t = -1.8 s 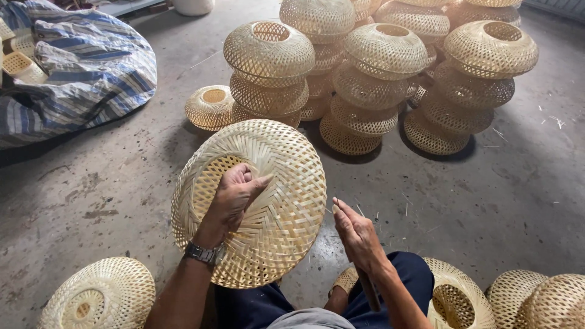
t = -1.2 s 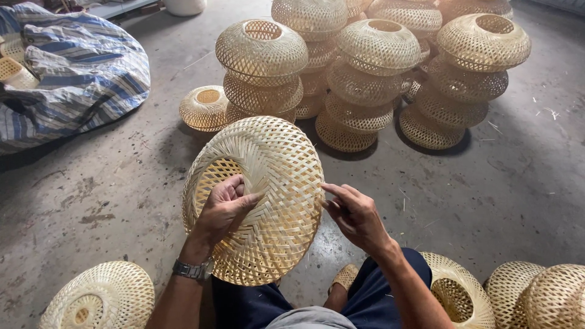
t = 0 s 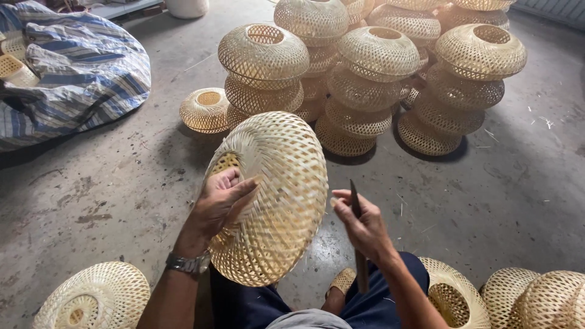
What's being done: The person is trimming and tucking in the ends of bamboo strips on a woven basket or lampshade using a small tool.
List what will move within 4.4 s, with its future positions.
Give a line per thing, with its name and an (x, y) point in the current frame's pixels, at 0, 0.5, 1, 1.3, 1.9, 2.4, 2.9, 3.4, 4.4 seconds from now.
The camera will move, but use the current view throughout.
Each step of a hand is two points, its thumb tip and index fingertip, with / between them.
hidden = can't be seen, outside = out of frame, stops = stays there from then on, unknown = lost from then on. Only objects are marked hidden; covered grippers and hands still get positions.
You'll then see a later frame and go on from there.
round woven bamboo lampshade: (265, 198) (256, 182) (264, 201) (265, 204) (266, 206) (270, 210) (271, 211) (244, 184) (239, 185)
knife with wooden handle: (359, 236) (349, 220) (333, 208) (332, 208) (337, 206) (356, 205) (355, 204) (354, 239) (333, 214)
left hand: (252, 183)/(256, 176) (249, 170)/(250, 165) (249, 177)/(253, 172) (250, 178)/(253, 176) (253, 180)/(256, 177) (258, 186)/(255, 191) (263, 188)/(260, 192) (245, 177)/(238, 170) (241, 176)/(233, 167)
right hand: (341, 208)/(335, 200) (326, 204)/(325, 187) (305, 230)/(307, 191) (303, 230)/(306, 198) (313, 208)/(313, 187) (319, 216)/(303, 198) (328, 217)/(312, 199) (331, 211)/(325, 197) (308, 208)/(312, 166)

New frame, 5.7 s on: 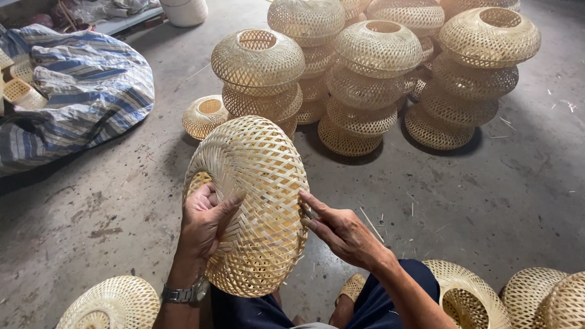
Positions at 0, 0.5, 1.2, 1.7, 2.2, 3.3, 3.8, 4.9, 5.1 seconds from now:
round woven bamboo lampshade: (247, 206) (244, 206) (241, 208) (249, 214) (246, 206) (245, 194) (254, 199) (208, 201) (200, 203)
knife with wooden handle: (334, 228) (357, 216) (348, 234) (349, 220) (340, 262) (341, 253) (330, 248) (326, 238) (308, 235)
left hand: (235, 196)/(234, 181) (234, 200)/(231, 185) (234, 203)/(231, 187) (225, 202)/(226, 185) (213, 190)/(217, 176) (206, 195)/(209, 180) (206, 202)/(215, 181) (229, 199)/(221, 196) (234, 209)/(229, 205)
right hand: (308, 223)/(304, 187) (340, 201)/(344, 177) (308, 223)/(299, 195) (334, 205)/(332, 178) (312, 215)/(313, 188) (333, 200)/(325, 183) (316, 203)/(296, 184) (304, 213)/(305, 184) (286, 214)/(290, 179)

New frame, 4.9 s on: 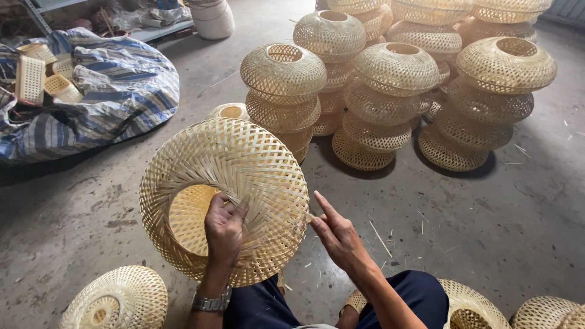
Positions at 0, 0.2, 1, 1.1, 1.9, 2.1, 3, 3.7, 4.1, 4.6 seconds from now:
round woven bamboo lampshade: (225, 201) (219, 202) (227, 215) (229, 216) (220, 215) (220, 216) (225, 235) (226, 225) (221, 215) (209, 214)
knife with wooden handle: (336, 245) (319, 240) (327, 247) (333, 249) (320, 251) (314, 251) (322, 234) (332, 244) (339, 256) (329, 261)
left hand: (245, 201)/(238, 198) (250, 210)/(245, 206) (256, 225)/(245, 213) (258, 225)/(254, 217) (244, 220)/(240, 209) (233, 221)/(236, 214) (247, 210)/(254, 206) (258, 210)/(261, 200) (263, 218)/(266, 218) (268, 227)/(276, 223)
right hand: (316, 219)/(318, 192) (299, 219)/(304, 186) (295, 228)/(291, 200) (299, 231)/(293, 204) (299, 239)/(304, 205) (290, 240)/(296, 205) (299, 221)/(301, 186) (308, 232)/(306, 209) (315, 216)/(314, 192) (298, 218)/(298, 192)

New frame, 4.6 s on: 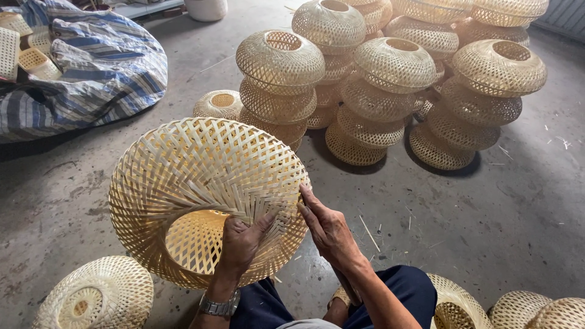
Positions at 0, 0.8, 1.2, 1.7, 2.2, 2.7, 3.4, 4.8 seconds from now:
round woven bamboo lampshade: (210, 202) (227, 212) (231, 213) (249, 218) (251, 206) (257, 210) stops
knife with wooden handle: (331, 254) (329, 242) (356, 256) (353, 278) (355, 288) (363, 285) (339, 268) (345, 259)
left hand: (271, 217)/(278, 214) (278, 220)/(284, 225) (276, 222)/(271, 233) (266, 202)/(273, 205) (260, 200)/(270, 203) (267, 213)/(272, 218) (267, 222)/(279, 224) (295, 230)/(285, 210)
right hand: (302, 210)/(303, 184) (303, 221)/(301, 191) (335, 212)/(338, 192) (339, 227)/(334, 212) (343, 246)/(336, 231) (351, 245)/(350, 223) (320, 253)/(323, 214) (325, 250)/(327, 209)

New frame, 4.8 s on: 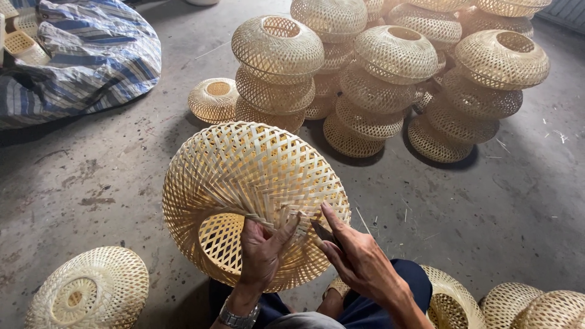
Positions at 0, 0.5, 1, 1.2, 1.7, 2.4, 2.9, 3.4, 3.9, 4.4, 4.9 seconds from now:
round woven bamboo lampshade: (256, 207) (258, 205) (254, 205) (247, 201) (242, 203) (235, 202) (235, 204) (245, 209) (259, 218) (247, 207) (248, 208)
knife with wooden handle: (342, 254) (333, 241) (351, 239) (339, 232) (388, 209) (345, 241) (345, 241) (342, 239) (361, 234) (362, 235) (349, 230)
left hand: (292, 224)/(282, 204) (292, 221)/(286, 203) (298, 203)/(288, 196) (299, 198)/(289, 191) (282, 208)/(274, 202) (287, 224)/(281, 213) (289, 229)/(282, 218) (286, 225)/(282, 211) (280, 219)/(276, 207) (283, 220)/(278, 212) (276, 218)/(274, 208)
right hand: (322, 244)/(325, 203) (307, 238)/(306, 195) (314, 218)/(304, 191) (312, 213)/(307, 184) (373, 188)/(381, 169) (299, 238)/(296, 200) (300, 241)/(296, 205) (304, 238)/(296, 207) (338, 219)/(340, 187) (335, 223)/(339, 192) (325, 218)/(329, 194)

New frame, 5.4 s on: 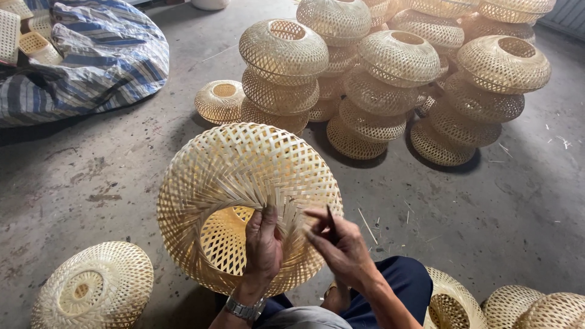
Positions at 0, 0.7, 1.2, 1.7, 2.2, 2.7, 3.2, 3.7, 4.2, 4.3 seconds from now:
round woven bamboo lampshade: (249, 209) (236, 216) (234, 218) (236, 220) (235, 220) (235, 219) (233, 220) (234, 220) stops
knife with wooden handle: (337, 251) (321, 269) (316, 271) (314, 273) (314, 273) (319, 270) (319, 270) (318, 270) (331, 257) (330, 259)
left hand: (268, 209)/(277, 212) (266, 212)/(279, 221) (263, 217)/(275, 220) (270, 219)/(283, 229) (275, 219)/(288, 227) (276, 219)/(287, 228) (271, 219)/(283, 222) (268, 219)/(280, 220) (279, 222)/(288, 215) (280, 221)/(291, 216)
right hand: (315, 231)/(311, 208) (299, 246)/(290, 206) (288, 251)/(284, 208) (287, 250)/(291, 206) (287, 251)/(297, 207) (296, 247)/(296, 205) (297, 252)/(288, 206) (295, 255)/(285, 208) (309, 230)/(298, 192) (309, 232)/(298, 191)

